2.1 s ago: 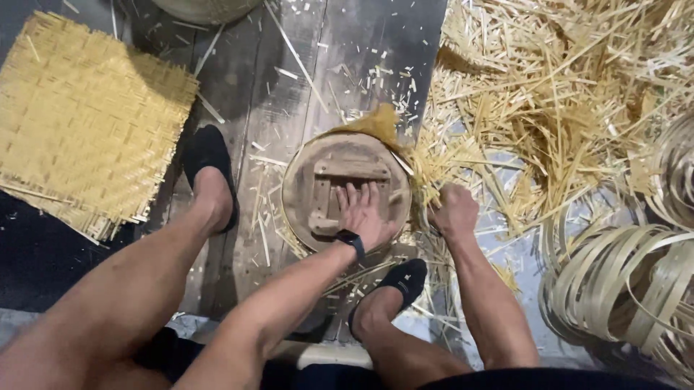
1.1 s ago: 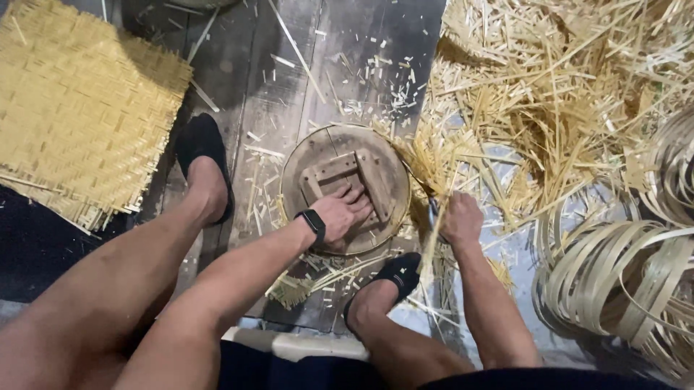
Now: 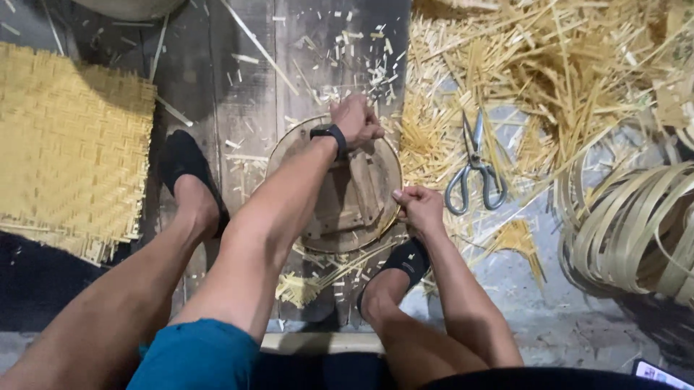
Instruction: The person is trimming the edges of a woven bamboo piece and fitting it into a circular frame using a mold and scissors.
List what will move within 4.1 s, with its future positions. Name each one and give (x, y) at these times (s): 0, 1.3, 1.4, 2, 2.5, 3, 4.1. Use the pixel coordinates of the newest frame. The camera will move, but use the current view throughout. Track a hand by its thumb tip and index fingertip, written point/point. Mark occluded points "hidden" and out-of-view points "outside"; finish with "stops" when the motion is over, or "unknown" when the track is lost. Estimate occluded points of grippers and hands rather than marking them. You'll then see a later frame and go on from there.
round wooden mold: (335, 186) (339, 183) (344, 193) (412, 270) (329, 276) (190, 286) (190, 286)
round woven bamboo tray: (335, 186) (344, 165) (348, 169) (300, 103) (331, 152) (384, 119) outside
left hand: (379, 132)/(370, 128) (307, 211)/(303, 205) (305, 198)/(292, 190) (202, 84)/(214, 88) (271, 83)/(270, 91) (317, 190)/(333, 175) (128, 122)/(75, 88)
right hand: (396, 190)/(398, 193) (387, 188)/(407, 170) (364, 184)/(380, 156) (425, 199)/(397, 180) (404, 235)/(389, 232) (398, 244)/(396, 247) (404, 243)/(398, 243)

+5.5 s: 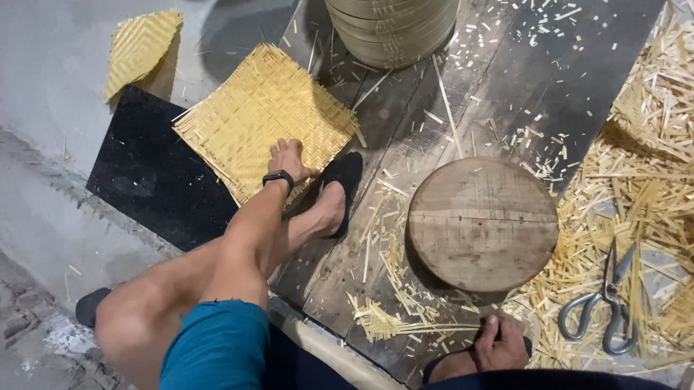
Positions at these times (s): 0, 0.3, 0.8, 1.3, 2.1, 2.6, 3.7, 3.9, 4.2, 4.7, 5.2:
woven bamboo mat: (266, 119) (277, 114) (451, 211) (485, 236) (520, 265) (460, 229) (501, 236) stops
thin bamboo hoop: hidden hidden hidden hidden hidden hidden outside (593, 295) (574, 269) (545, 220) (492, 229)
left hand: (317, 174)/(299, 147) (298, 140)/(297, 130) (422, 280)/(449, 261) (420, 203)/(408, 193) (475, 290)/(477, 287) (419, 203)/(403, 194) (582, 203)/(597, 211) (515, 191)/(522, 212) (484, 175)/(490, 196) (442, 170)/(445, 192) (422, 199)/(427, 187)
right hand: (492, 319)/(489, 320) (498, 319)/(494, 318) (563, 300)/(553, 291) (547, 284)/(552, 282) (468, 264)/(483, 242) (608, 322)/(654, 316) outside outside outside (665, 309)/(683, 275) (566, 268)/(577, 256)

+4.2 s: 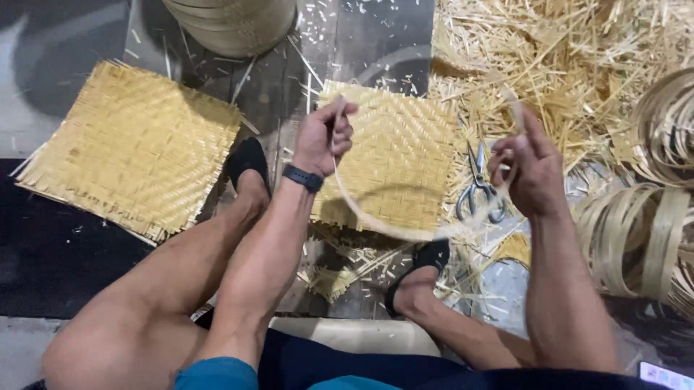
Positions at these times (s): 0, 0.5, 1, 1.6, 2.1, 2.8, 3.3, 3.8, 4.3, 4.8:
woven bamboo mat: (385, 160) (385, 160) (385, 160) (385, 160) (385, 160) (369, 131) (360, 173) (364, 151) (363, 172) (367, 162)
thin bamboo hoop: (425, 146) (395, 118) (370, 152) (366, 151) (368, 156) (365, 142) (359, 180) (363, 158) (363, 175) (367, 165)
left hand: (335, 96)/(347, 113) (302, 108)/(313, 126) (303, 148)/(303, 136) (306, 152)/(305, 142) (307, 147)/(305, 139) (372, 92)/(372, 92) (364, 110)/(360, 113) (361, 120)/(356, 124) (330, 115)/(320, 136) (283, 143)/(280, 149)
right hand: (515, 139)/(518, 108) (484, 147)/(488, 121) (429, 158)/(434, 146) (424, 154)/(427, 152) (427, 158)/(430, 155) (379, 114)/(380, 101) (400, 121)/(404, 127) (399, 145)/(401, 146) (414, 130)/(409, 146) (521, 156)/(516, 170)

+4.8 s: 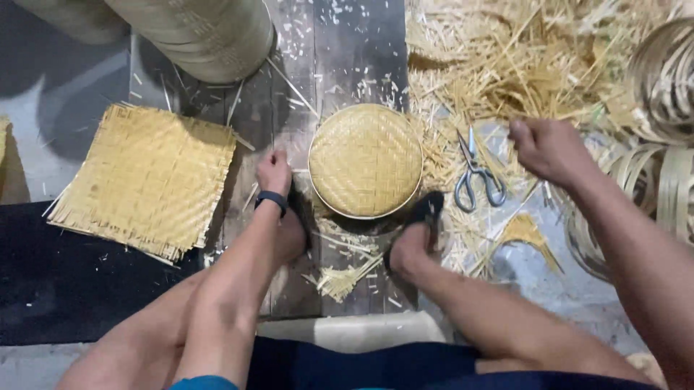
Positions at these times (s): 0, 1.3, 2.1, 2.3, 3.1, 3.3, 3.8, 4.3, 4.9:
metal scissors: (475, 169) (475, 169) (465, 174) (460, 189) (431, 173) (436, 172) (415, 157) (415, 151) (433, 166)
woven bamboo mat: (365, 160) (373, 182) (373, 172) (373, 175) (368, 181) (366, 177) (364, 179) (360, 173) (357, 177)
thin bamboo hoop: (365, 163) hidden hidden hidden hidden hidden (363, 182) (359, 179) (357, 182)
left hand: (282, 153)/(281, 158) (359, 188)/(323, 166) (405, 183)/(386, 141) (402, 196)/(395, 151) (391, 208)/(397, 160) (385, 211)/(398, 169) (375, 217)/(397, 182) (396, 201)/(372, 167) (366, 225)/(377, 189)
right hand: (510, 129)/(510, 144) (381, 167)/(381, 136) (465, 204)/(482, 187) (458, 218)/(467, 210) (437, 179)/(449, 173) (438, 179)/(449, 174) (426, 169)/(446, 162) (427, 164)/(443, 159) (433, 176)/(445, 171)

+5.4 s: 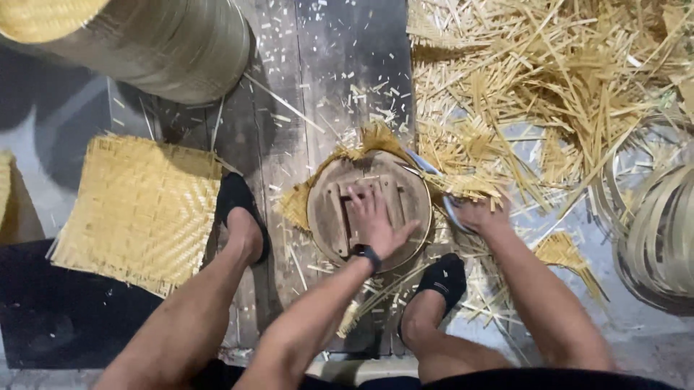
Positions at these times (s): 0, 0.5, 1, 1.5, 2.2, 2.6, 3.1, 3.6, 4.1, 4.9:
metal scissors: (441, 186) (432, 181) (439, 183) (436, 183) (433, 185) (445, 193) (433, 186) (452, 202) (473, 210) (512, 209)
woven bamboo mat: (367, 206) (370, 210) (370, 208) (368, 210) (370, 212) (369, 212) (374, 211) (374, 218) stops
left hand: (409, 231)/(376, 186) (402, 243)/(389, 188) (379, 257)/(394, 205) (409, 222)/(374, 189) (411, 233)/(382, 192) (399, 247)/(389, 198) (389, 257)/(396, 209) (369, 267)/(399, 225) (368, 257)/(396, 229) (370, 256)/(394, 231)
right hand: (448, 201)/(459, 187) (447, 191)/(461, 187) (464, 186)/(470, 188) (447, 198)/(454, 186) (440, 193)/(457, 188) (454, 192)/(472, 187) (464, 190)/(471, 187) (475, 206)/(481, 195) (470, 201)/(475, 189) (506, 222)/(523, 236)

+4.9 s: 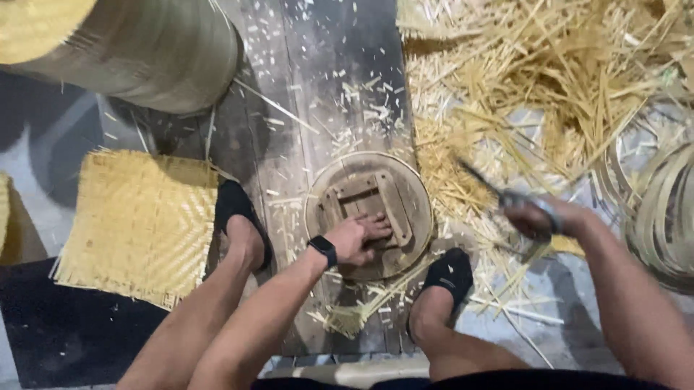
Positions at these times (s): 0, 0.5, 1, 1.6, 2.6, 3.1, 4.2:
round wooden mold: (368, 214) (372, 215) (379, 217) (370, 207) (379, 198) (421, 205) hidden
metal scissors: (505, 198) (541, 143) (503, 172) stops
woven bamboo mat: (368, 214) (372, 215) (379, 217) (370, 207) (379, 198) (366, 145) (369, 158)
thin bamboo hoop: (368, 214) (372, 215) (379, 217) (370, 207) (379, 198) (366, 145) (369, 158)
left hand: (366, 252)/(389, 226) (378, 233)/(379, 224) (410, 163)/(399, 161) (317, 177)/(310, 185) (349, 246)/(342, 243) (319, 185)/(312, 163) (363, 246)/(377, 223)
right hand: (503, 210)/(521, 224) (534, 154)/(556, 157) (432, 215)/(434, 217) (427, 230)/(430, 228) (430, 210)/(446, 196) (471, 188)/(435, 172) (428, 254)/(427, 253)

